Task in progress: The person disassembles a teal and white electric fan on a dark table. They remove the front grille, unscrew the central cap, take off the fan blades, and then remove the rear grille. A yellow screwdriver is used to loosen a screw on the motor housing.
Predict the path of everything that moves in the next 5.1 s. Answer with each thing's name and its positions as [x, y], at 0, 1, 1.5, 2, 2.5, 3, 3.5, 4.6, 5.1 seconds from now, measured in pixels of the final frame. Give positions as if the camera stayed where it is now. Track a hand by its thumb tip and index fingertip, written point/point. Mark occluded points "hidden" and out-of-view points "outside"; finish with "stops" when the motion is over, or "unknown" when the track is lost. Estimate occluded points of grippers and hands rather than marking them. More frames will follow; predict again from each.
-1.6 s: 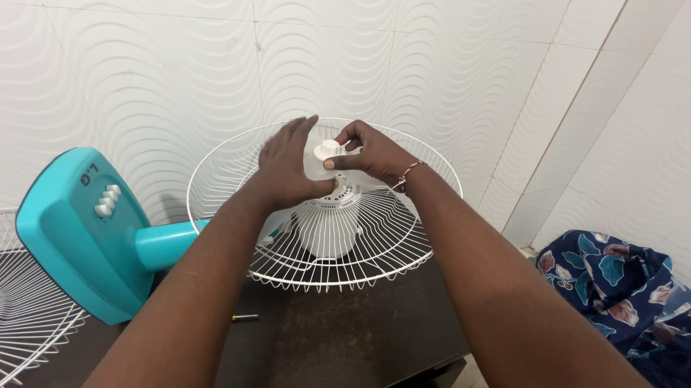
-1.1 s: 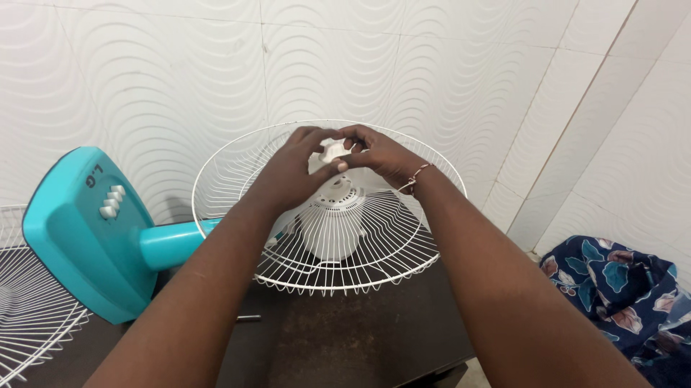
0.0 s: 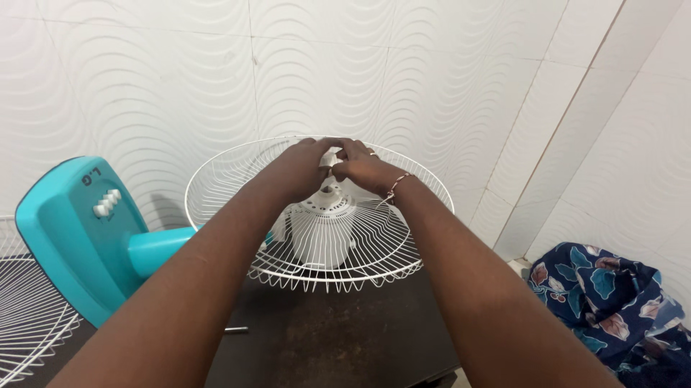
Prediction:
white round blade cap: [330, 158] [287, 155] [70, 211] [10, 340] [28, 340] [20, 344] [11, 349] stops
translucent three-blade fan rotor: [328, 177] [321, 168] [311, 168] [313, 169] [313, 170] [314, 170] [318, 173] [328, 176] [328, 176]
left hand: [333, 173]/[338, 141] [289, 175]/[285, 139] [82, 248]/[26, 201] [14, 353]/outside [36, 348]/[8, 339] [3, 291]/outside [256, 214]/[252, 188] [306, 185]/[321, 160] [304, 185]/[317, 162]
right hand: [333, 175]/[332, 146] [335, 182]/[323, 157] [328, 190]/[322, 157] [327, 188]/[325, 156] [328, 192]/[325, 157] [328, 194]/[325, 158] [325, 199]/[325, 160] [338, 197]/[332, 159] [340, 193]/[332, 161]

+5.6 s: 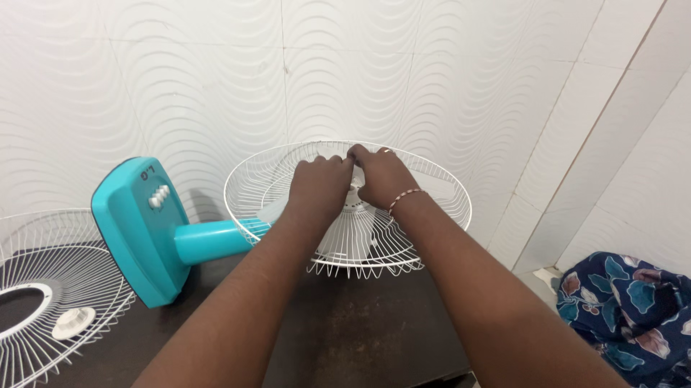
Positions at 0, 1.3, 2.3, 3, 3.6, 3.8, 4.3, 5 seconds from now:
left hand: [338, 186]/[347, 157] [334, 169]/[308, 170] [346, 167]/[330, 181] [341, 166]/[322, 182] [334, 178]/[330, 190] [340, 186]/[342, 194] [309, 156]/[294, 164] [311, 191]/[298, 202]
right hand: [365, 189]/[352, 159] [354, 193]/[375, 199] [344, 249]/[340, 217] [343, 246]/[337, 214] [365, 171]/[376, 182] [347, 190]/[380, 167] [364, 207]/[369, 163] [391, 190]/[384, 168]

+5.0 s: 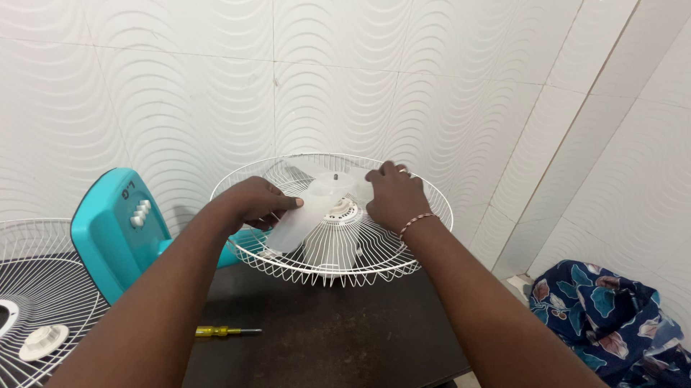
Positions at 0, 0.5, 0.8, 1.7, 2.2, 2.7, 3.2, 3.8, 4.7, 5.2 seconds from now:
translucent three-blade fan rotor: [335, 183] [333, 184] [334, 185] [339, 182] [341, 171] [311, 143] [249, 139] [23, 133] outside outside
left hand: [300, 204]/[285, 215] [313, 213]/[308, 219] [312, 204]/[309, 210] [249, 170]/[233, 174] [242, 162]/[231, 155] [269, 126]/[266, 131] [251, 132]/[252, 133] [4, 117]/[40, 124] outside outside
right hand: [379, 203]/[372, 181] [351, 179]/[366, 184] [349, 192]/[363, 172] [363, 181]/[358, 180] [369, 169]/[366, 161] [340, 145]/[335, 138] [281, 146]/[274, 138] [65, 172]/[86, 125] outside/[3, 244] outside/[9, 255]

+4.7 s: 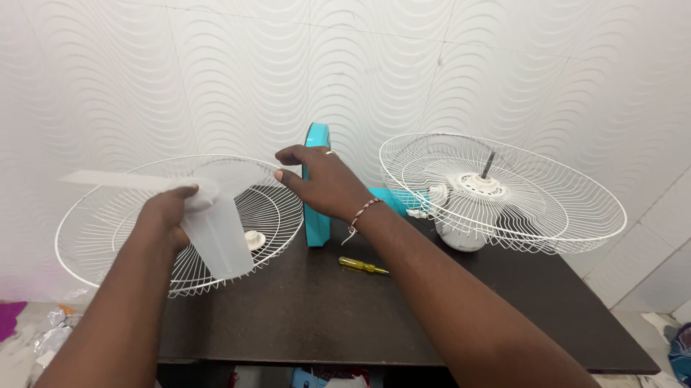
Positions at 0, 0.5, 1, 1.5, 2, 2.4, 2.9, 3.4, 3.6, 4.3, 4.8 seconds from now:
translucent three-blade fan rotor: [201, 194] [205, 222] [206, 217] [230, 210] stops
left hand: [194, 186]/[202, 190] [202, 213]/[199, 221] [205, 211]/[197, 233] [227, 164]/[211, 167] [406, 113]/[404, 98] [472, 170]/[456, 158] [470, 198]/[465, 167] [470, 203]/[467, 175] [473, 202]/[468, 172] stops
right hand: [276, 174]/[280, 157] [282, 182]/[282, 165] [285, 179]/[285, 163] [334, 150]/[337, 140] [434, 171]/[444, 168] [463, 199]/[466, 193] [482, 186]/[487, 174] [498, 184]/[484, 180] [502, 184]/[485, 179] [502, 182]/[490, 179] [497, 183]/[493, 179]

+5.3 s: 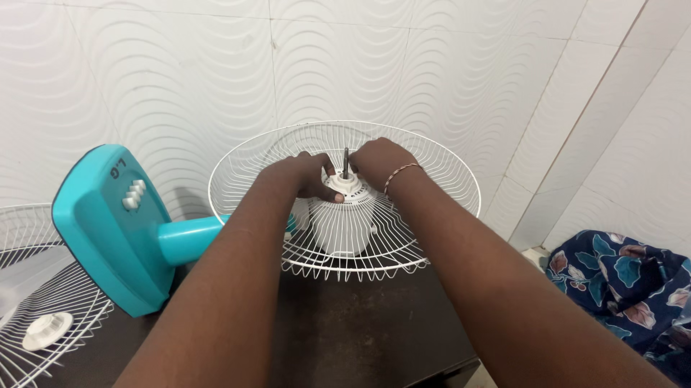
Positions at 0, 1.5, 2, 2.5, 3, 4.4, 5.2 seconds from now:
left hand: [340, 206]/[329, 173] [338, 201]/[329, 153] [339, 201]/[340, 165] stops
right hand: [363, 172]/[359, 169] [347, 185]/[360, 173] [351, 187]/[356, 174] [367, 179]/[369, 168] [368, 185]/[365, 176] [354, 198]/[369, 190] [354, 203]/[360, 183]

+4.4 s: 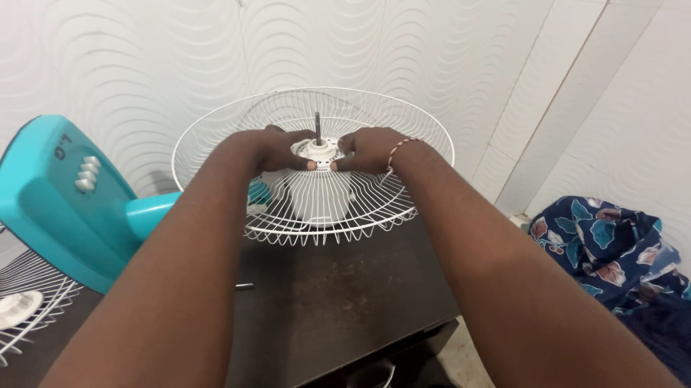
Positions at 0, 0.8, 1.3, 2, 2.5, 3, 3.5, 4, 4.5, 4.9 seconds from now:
left hand: [315, 169]/[314, 134] [315, 170]/[313, 135] [316, 172]/[314, 137] [317, 174]/[312, 139] [314, 174]/[300, 146] [314, 173]/[301, 146] [315, 174]/[299, 150] [313, 172]/[299, 153] [311, 172]/[302, 130] [312, 173]/[310, 139]
right hand: [332, 171]/[348, 162] [332, 176]/[339, 156] [336, 179]/[336, 158] [337, 183]/[336, 158] [330, 183]/[340, 156] [329, 184]/[345, 148] [335, 173]/[338, 152] [340, 162]/[338, 157] [337, 173]/[334, 160] [333, 182]/[341, 158]

